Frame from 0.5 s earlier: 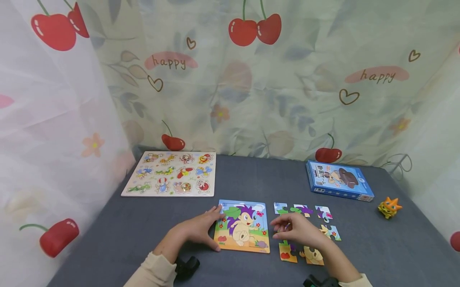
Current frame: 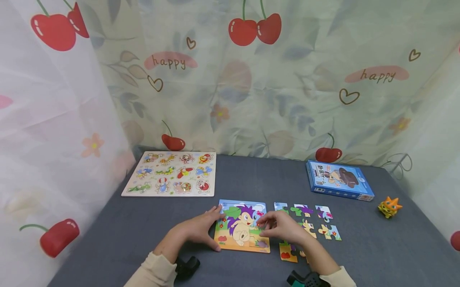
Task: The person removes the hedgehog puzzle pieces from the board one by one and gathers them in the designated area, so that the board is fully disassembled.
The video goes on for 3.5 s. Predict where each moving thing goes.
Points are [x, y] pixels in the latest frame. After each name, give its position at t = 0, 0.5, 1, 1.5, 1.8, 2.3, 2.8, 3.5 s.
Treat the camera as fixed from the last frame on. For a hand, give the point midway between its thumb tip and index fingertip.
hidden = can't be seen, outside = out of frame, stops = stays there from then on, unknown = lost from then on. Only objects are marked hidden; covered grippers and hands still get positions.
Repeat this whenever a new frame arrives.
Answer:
green and orange corner jigsaw piece: [260, 242] [260, 240] [260, 241] [261, 239] [272, 238] [289, 239] [314, 244] hidden
right hand: [257, 227] [256, 231] [258, 228] [261, 227] [271, 227] [287, 228] [311, 232] unknown

